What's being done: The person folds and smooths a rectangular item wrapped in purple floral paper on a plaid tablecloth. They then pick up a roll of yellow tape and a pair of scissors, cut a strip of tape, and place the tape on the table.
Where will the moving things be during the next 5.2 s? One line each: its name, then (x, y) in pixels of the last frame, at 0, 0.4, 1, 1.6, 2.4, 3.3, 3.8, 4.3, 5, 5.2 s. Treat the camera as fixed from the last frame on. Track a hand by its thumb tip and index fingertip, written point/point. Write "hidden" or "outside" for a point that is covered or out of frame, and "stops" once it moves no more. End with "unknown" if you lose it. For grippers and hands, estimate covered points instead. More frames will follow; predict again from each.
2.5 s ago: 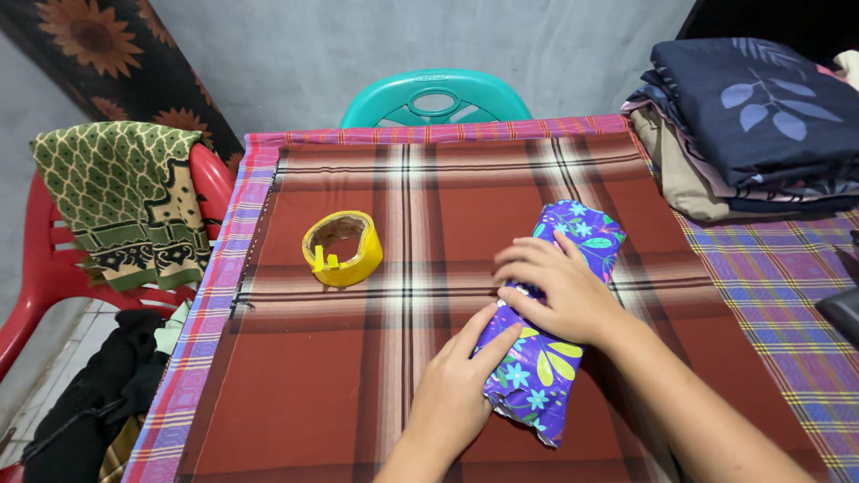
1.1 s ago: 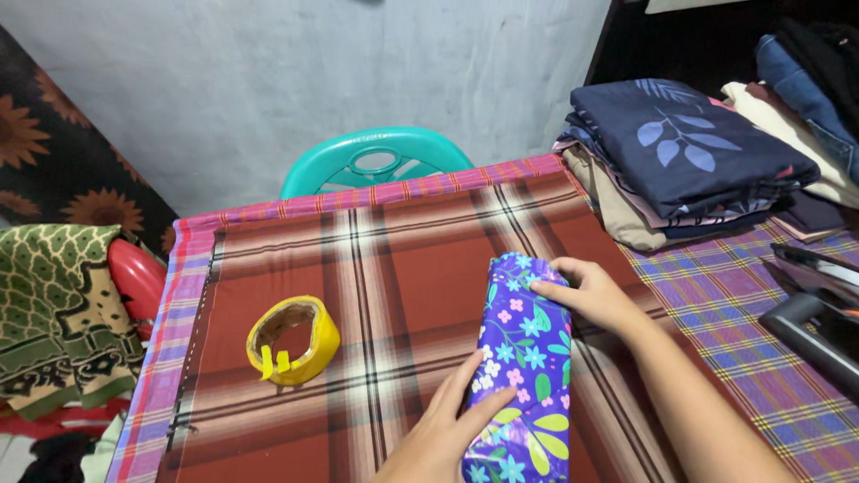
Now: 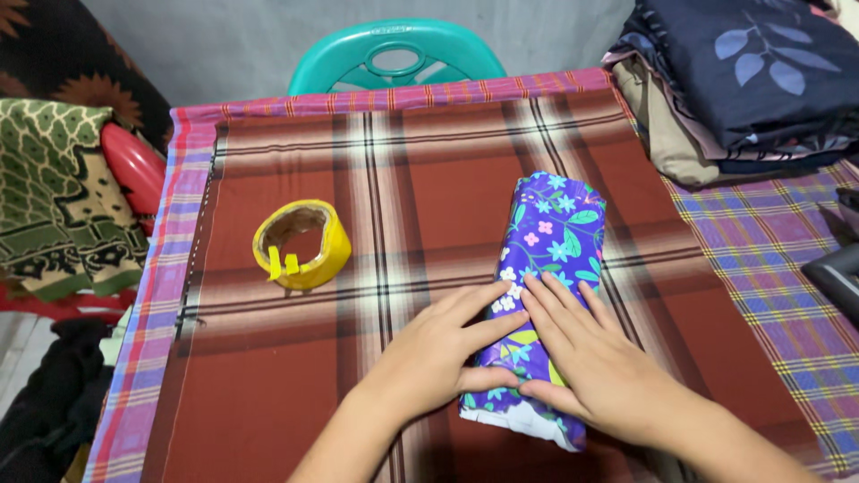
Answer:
box wrapped in purple floral paper: (541, 309) (544, 306) (519, 273) (502, 271) stops
left hand: (511, 388)/(523, 315) (500, 416)/(504, 325) (458, 374)/(463, 314) (448, 400)/(451, 366) (479, 396)/(478, 383) (488, 386)/(484, 375) (489, 369)/(477, 322) (468, 380)/(488, 347) (457, 393)/(452, 359) (449, 395)/(451, 365)
right hand: (525, 392)/(529, 295) (521, 387)/(519, 300) (505, 351)/(490, 273) (492, 351)/(471, 280) (493, 350)/(471, 288) (496, 350)/(471, 285) (495, 353)/(474, 282) (512, 353)/(477, 285) (535, 349)/(481, 289) (533, 357)/(481, 291)

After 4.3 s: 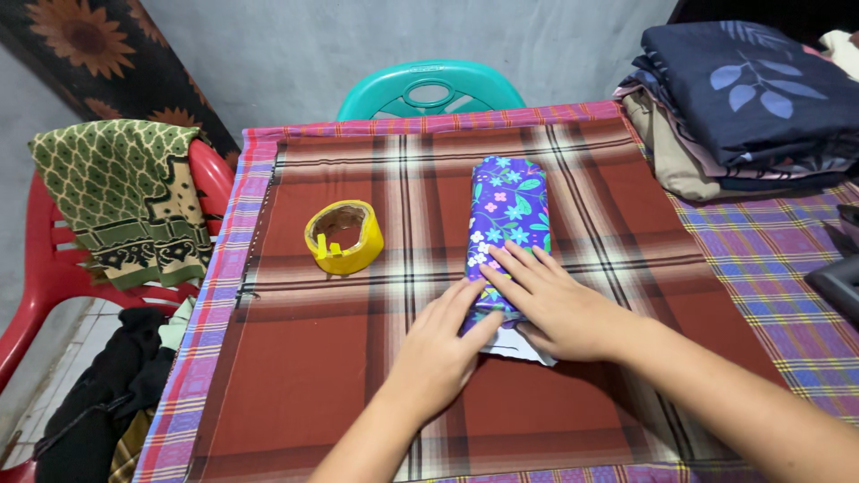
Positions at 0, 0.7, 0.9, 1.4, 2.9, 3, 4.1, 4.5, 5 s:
left hand: (479, 343)/(495, 311) (469, 357)/(465, 327) (462, 358)/(464, 332) (486, 334)/(472, 277) (498, 269)/(478, 230) (497, 269)/(477, 229) (518, 329)/(518, 259) (525, 386)/(515, 347) (523, 370)/(516, 341)
right hand: (518, 327)/(488, 264) (539, 325)/(491, 268) (537, 331)/(491, 268) (539, 339)/(554, 248) (499, 182)/(504, 188) (500, 182)/(505, 188) (531, 328)/(518, 236) (530, 329)/(516, 236) (544, 337)/(516, 240)

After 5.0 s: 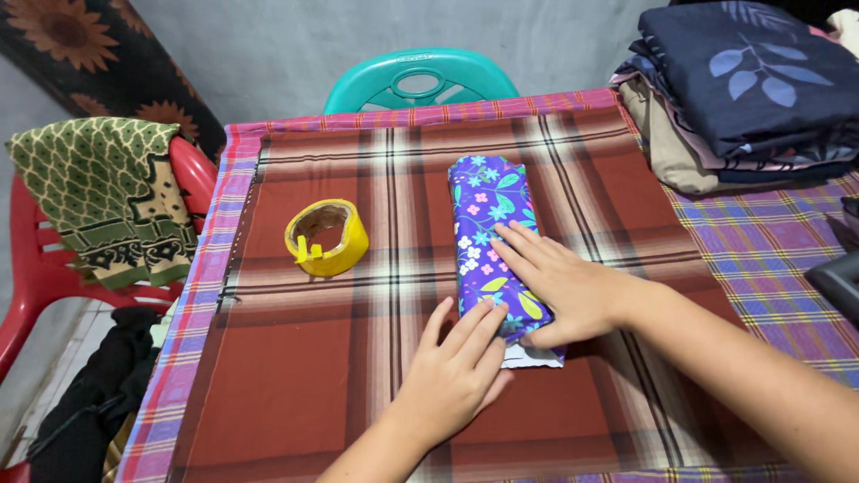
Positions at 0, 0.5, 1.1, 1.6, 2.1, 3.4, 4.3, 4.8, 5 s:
left hand: (504, 375)/(496, 346) (497, 355)/(497, 339) (496, 338)/(492, 321) (465, 351)/(451, 349) (469, 343)/(452, 353) (480, 360)/(479, 349) (488, 344)/(474, 345) (461, 362)/(476, 343) (463, 348)/(463, 342)
right hand: (528, 340)/(499, 240) (525, 335)/(498, 242) (505, 340)/(495, 262) (505, 337)/(494, 260) (498, 340)/(495, 261) (492, 340)/(497, 262) (497, 346)/(495, 263) (494, 339)/(495, 263) (496, 337)/(495, 263)

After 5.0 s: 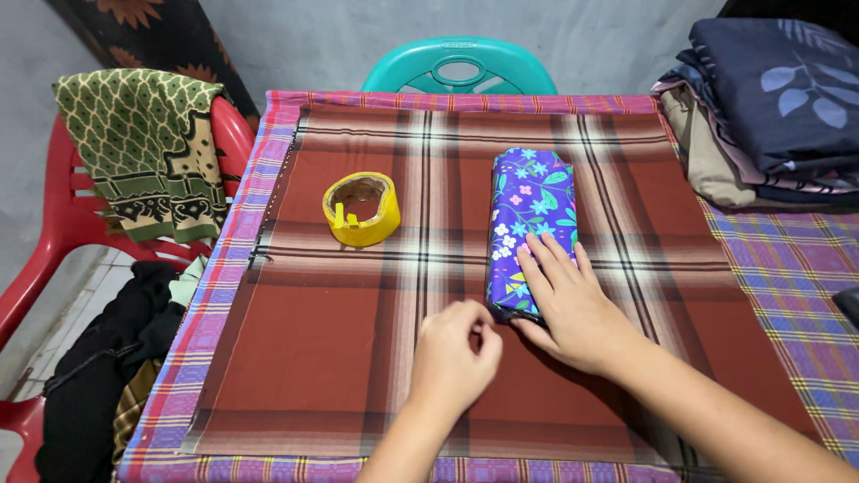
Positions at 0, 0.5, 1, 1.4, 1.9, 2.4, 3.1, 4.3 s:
left hand: (486, 328)/(486, 323) (499, 317)/(485, 296) (509, 319)/(513, 252) (509, 322)/(512, 254) (513, 318)/(513, 253) (510, 321)/(515, 253) (509, 318)/(513, 257) (501, 342)/(503, 311)
right hand: (518, 323)/(525, 249) (518, 324)/(520, 249) (611, 296)/(577, 239) (555, 350)/(579, 311) (558, 321)/(572, 336) (582, 340)/(583, 275) (551, 328)/(549, 277) (551, 351)/(561, 311)

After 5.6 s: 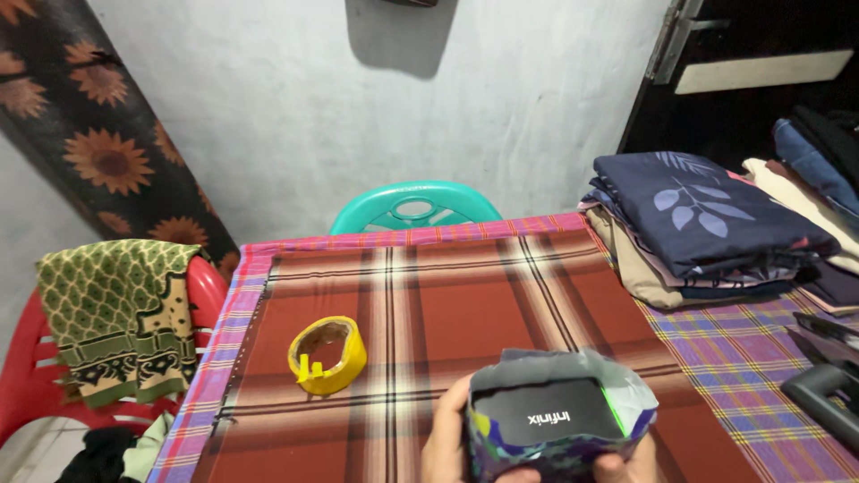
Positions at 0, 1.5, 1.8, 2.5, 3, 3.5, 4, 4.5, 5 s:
box wrapped in purple floral paper: (553, 429) (546, 432) (551, 433) (554, 437) (550, 437) (553, 438) (563, 450) stops
left hand: (543, 465)/(486, 370) (500, 423)/(490, 374) (494, 426)/(489, 384) (503, 437)/(497, 407) (531, 464)/(497, 434) (465, 444)/(501, 438) (508, 466)/(505, 472) (506, 466)/(508, 465) (522, 481)/(519, 434)
right hand: (596, 457)/(592, 377) (579, 417)/(569, 370) (587, 406)/(580, 373) (588, 437)/(600, 407) (593, 443)/(601, 427) (578, 427)/(607, 429) (636, 423)/(633, 464) (633, 424)/(630, 464) (587, 458)/(617, 458)

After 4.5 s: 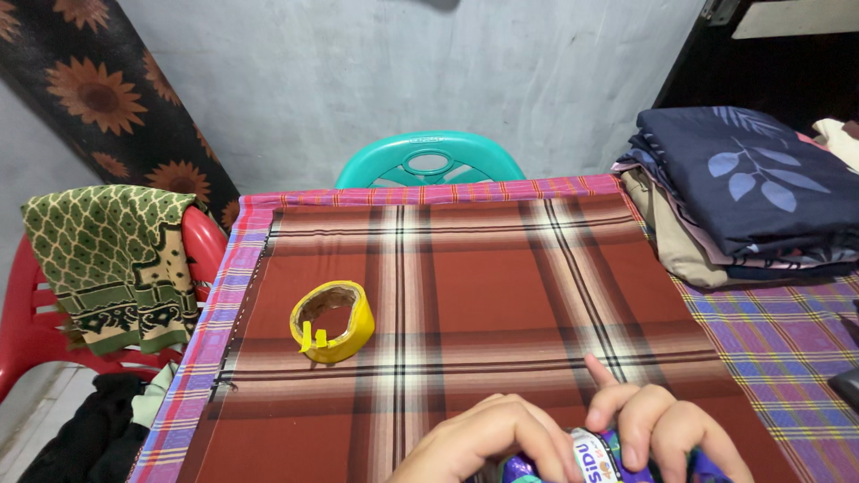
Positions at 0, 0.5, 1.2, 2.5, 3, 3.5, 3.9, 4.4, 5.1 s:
box wrapped in purple floral paper: (601, 462) (605, 470) (582, 419) (589, 408) (587, 411) (565, 425) (571, 410) stops
left hand: outside/(543, 482) outside/(556, 445) (546, 439)/(546, 391) (545, 445)/(554, 439) (556, 452)/(555, 444) (552, 461)/(542, 447) (554, 449)/(551, 438) (319, 365)/(315, 342) (287, 311)/(292, 308)
right hand: (685, 435)/(676, 476) (629, 470)/(665, 473) (583, 456)/(576, 447) (626, 445)/(627, 425) (600, 390)/(603, 347) (608, 412)/(585, 362) (612, 418)/(580, 367) (610, 399)/(605, 358) (624, 421)/(612, 407)

